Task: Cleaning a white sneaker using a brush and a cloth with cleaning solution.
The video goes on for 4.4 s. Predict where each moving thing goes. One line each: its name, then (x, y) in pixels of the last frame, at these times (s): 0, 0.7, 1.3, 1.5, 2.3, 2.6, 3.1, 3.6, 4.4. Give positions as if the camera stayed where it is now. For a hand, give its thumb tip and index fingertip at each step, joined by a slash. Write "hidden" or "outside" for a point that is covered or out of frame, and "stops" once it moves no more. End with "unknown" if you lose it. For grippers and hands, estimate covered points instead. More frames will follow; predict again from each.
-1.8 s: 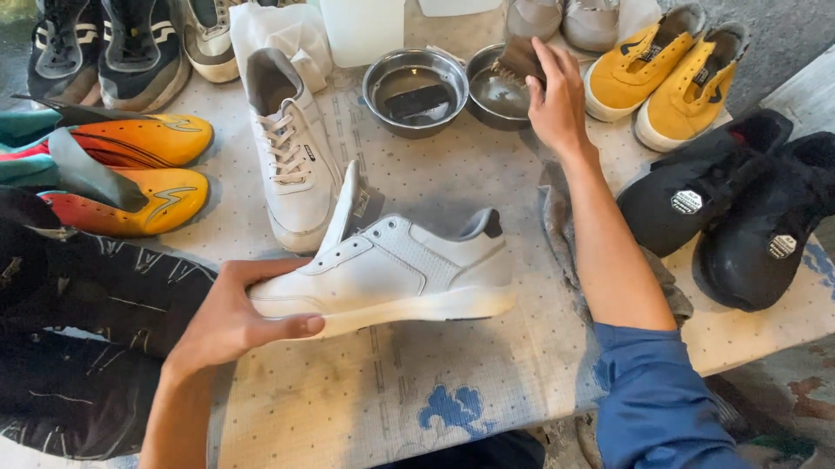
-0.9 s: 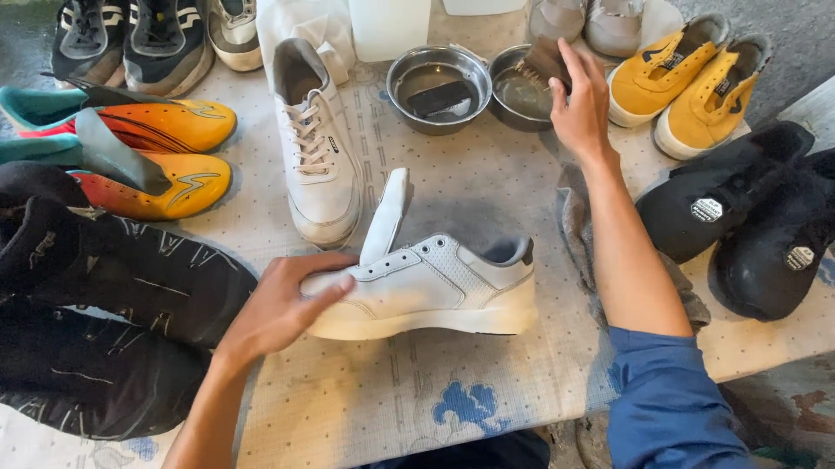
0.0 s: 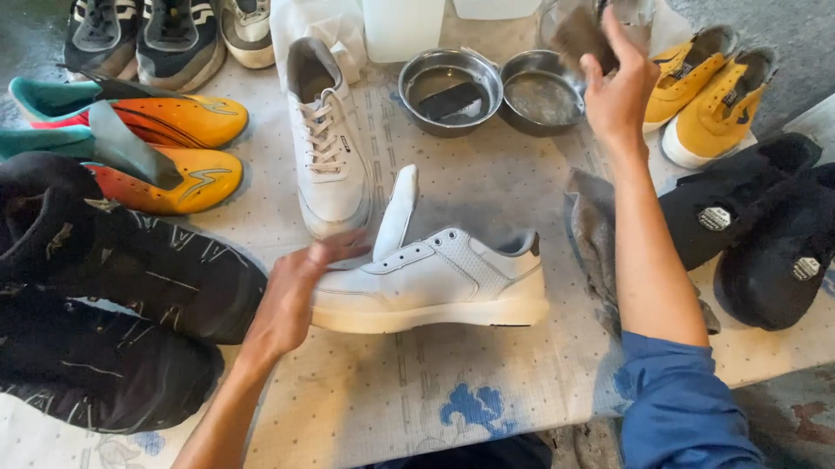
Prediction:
unlaced white sneaker: (431, 284) (450, 294) (469, 275) (466, 271) (461, 259) (467, 268) (464, 261) (461, 259) (458, 257)
brown wooden shoe brush: (587, 35) (603, 34) (587, 52) (577, 55) (567, 62) (569, 59) (578, 51) (596, 37) (597, 20)
left hand: (327, 251)/(368, 234) (404, 320)/(402, 291) (424, 312)/(408, 270) (415, 297)/(406, 267) (347, 287)/(377, 294) (395, 305)/(382, 295) (408, 308)/(400, 262) (401, 296)/(404, 267) (385, 300)/(398, 266)
right hand: (587, 52)/(613, 11) (591, 52)/(619, 14) (587, 67)/(600, 27) (576, 69)/(590, 27) (573, 80)/(580, 36) (571, 83)/(579, 44) (569, 73)/(596, 32) (590, 59)/(610, 21) (599, 26)/outside

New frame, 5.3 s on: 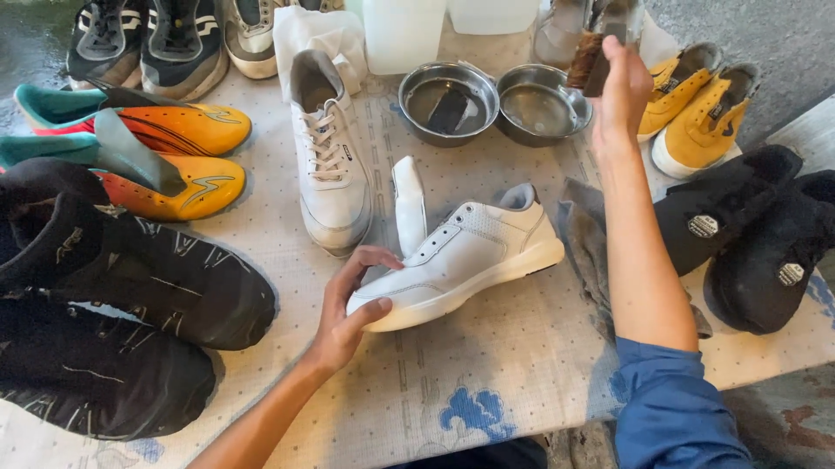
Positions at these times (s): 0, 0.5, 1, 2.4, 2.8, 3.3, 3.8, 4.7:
unlaced white sneaker: (459, 261) (457, 263) (455, 257) (438, 237) (438, 238) (437, 237) (441, 236) (443, 243)
brown wooden shoe brush: (591, 64) (540, 117) (569, 181) (477, 236) (482, 229) (508, 204) (465, 240) (483, 214)
left hand: (384, 304)/(397, 271) (402, 329)/(412, 263) (400, 303)/(420, 279) (402, 295)/(413, 274) (400, 292)/(411, 272) (398, 290)/(409, 269) (403, 294)/(403, 264) (417, 305)/(392, 258)
right hand: (612, 44)/(604, 51) (579, 103)/(545, 94) (562, 198)/(573, 145) (455, 264)/(470, 214) (459, 258)/(471, 207) (472, 232)/(488, 192) (447, 270)/(458, 215) (457, 249)/(483, 189)

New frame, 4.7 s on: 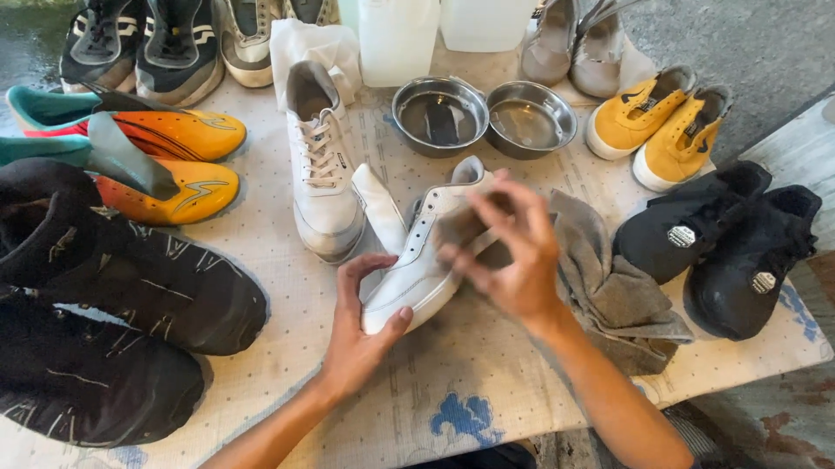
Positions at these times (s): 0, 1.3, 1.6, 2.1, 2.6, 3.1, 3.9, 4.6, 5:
brown wooden shoe brush: (472, 220) (468, 222) (457, 237) (486, 220) (489, 220) (518, 199) (506, 203) (491, 215) (480, 215)
right hand: (447, 254)/(473, 196) (448, 251)/(467, 197) (444, 270)/(457, 212) (462, 251)/(483, 199) (470, 251)/(487, 201) (486, 223)/(507, 185) (476, 234)/(500, 183) (457, 248)/(480, 194) (450, 250)/(475, 193)

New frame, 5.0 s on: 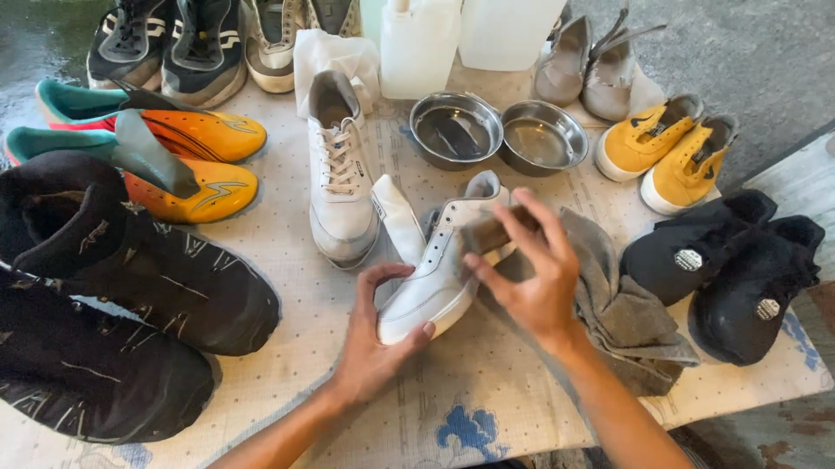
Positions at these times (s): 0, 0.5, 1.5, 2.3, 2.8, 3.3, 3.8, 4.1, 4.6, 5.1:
unlaced white sneaker: (444, 262) (442, 266) (449, 268) (451, 266) (452, 271) (462, 282) (457, 280) stops
brown wooden shoe brush: (497, 231) (466, 252) (513, 216) (515, 219) (519, 218) (523, 210) (488, 239) (472, 251) (494, 205) (453, 272)
left hand: (431, 327)/(403, 273) (435, 335)/(409, 279) (437, 335)/(411, 277) (431, 325)/(406, 275) (440, 340)/(414, 281) (456, 356)/(445, 303) (449, 355)/(431, 276) (449, 352)/(429, 273) (446, 350)/(420, 267) (445, 350)/(415, 263)
right hand: (466, 263)/(493, 208) (452, 286)/(471, 225) (487, 235)/(522, 194) (490, 236)/(518, 199) (493, 238)/(521, 197) (484, 243)/(515, 191) (471, 268)/(479, 215) (464, 287)/(464, 226) (467, 256)/(478, 194) (444, 308)/(445, 249)

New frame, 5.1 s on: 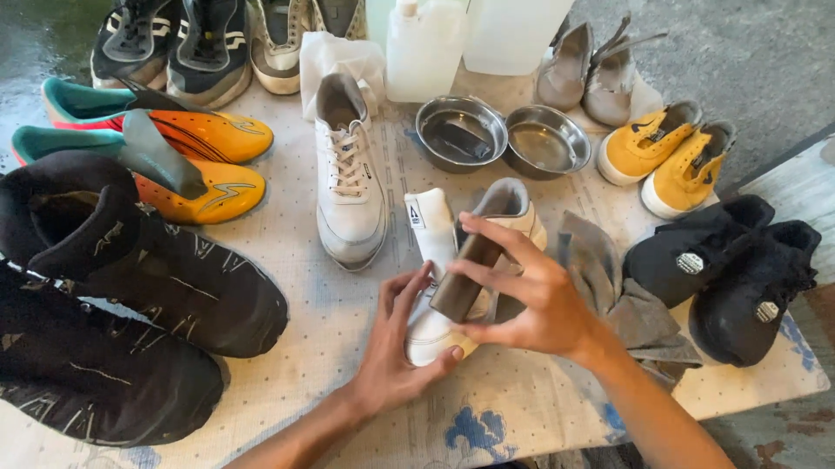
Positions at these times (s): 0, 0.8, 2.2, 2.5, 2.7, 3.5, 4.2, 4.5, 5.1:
brown wooden shoe brush: (466, 276) (511, 187) (537, 241) (547, 235) (526, 237) (539, 234) (505, 265) (506, 266) (500, 273)
left hand: (457, 354)/(426, 268) (456, 348)/(425, 263) (456, 345)/(428, 266) (451, 339)/(423, 262) (451, 339)/(422, 263) (447, 332)/(418, 254) (446, 331)/(416, 255) (456, 360)/(417, 257) (457, 352)/(413, 255)
right hand: (456, 312)/(460, 254) (483, 230)/(495, 173) (501, 254)/(536, 219) (511, 242)/(549, 217) (494, 251)/(529, 215) (505, 262)/(530, 221) (482, 300)/(502, 247) stops

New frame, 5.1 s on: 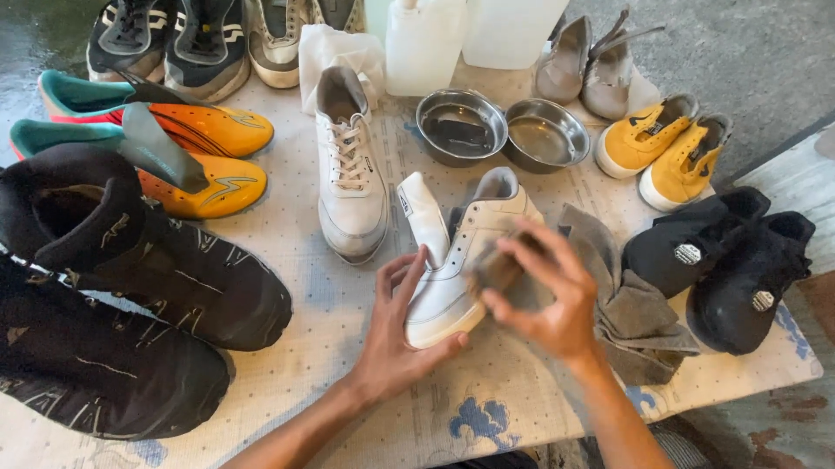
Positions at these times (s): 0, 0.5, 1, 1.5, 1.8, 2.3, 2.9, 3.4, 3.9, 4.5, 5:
brown wooden shoe brush: (504, 263) (521, 257) (492, 282) (524, 247) (495, 275) (517, 226) (472, 249) (505, 221) (476, 247) (484, 271) (514, 251)
right hand: (488, 293)/(506, 240) (493, 290)/(519, 240) (483, 312)/(504, 257) (504, 274)/(533, 230) (490, 308)/(508, 255) (493, 262)/(512, 211) (460, 283)/(463, 225) (473, 267)/(484, 207) (460, 285)/(465, 225) (474, 304)/(479, 244) (487, 287)/(504, 234)

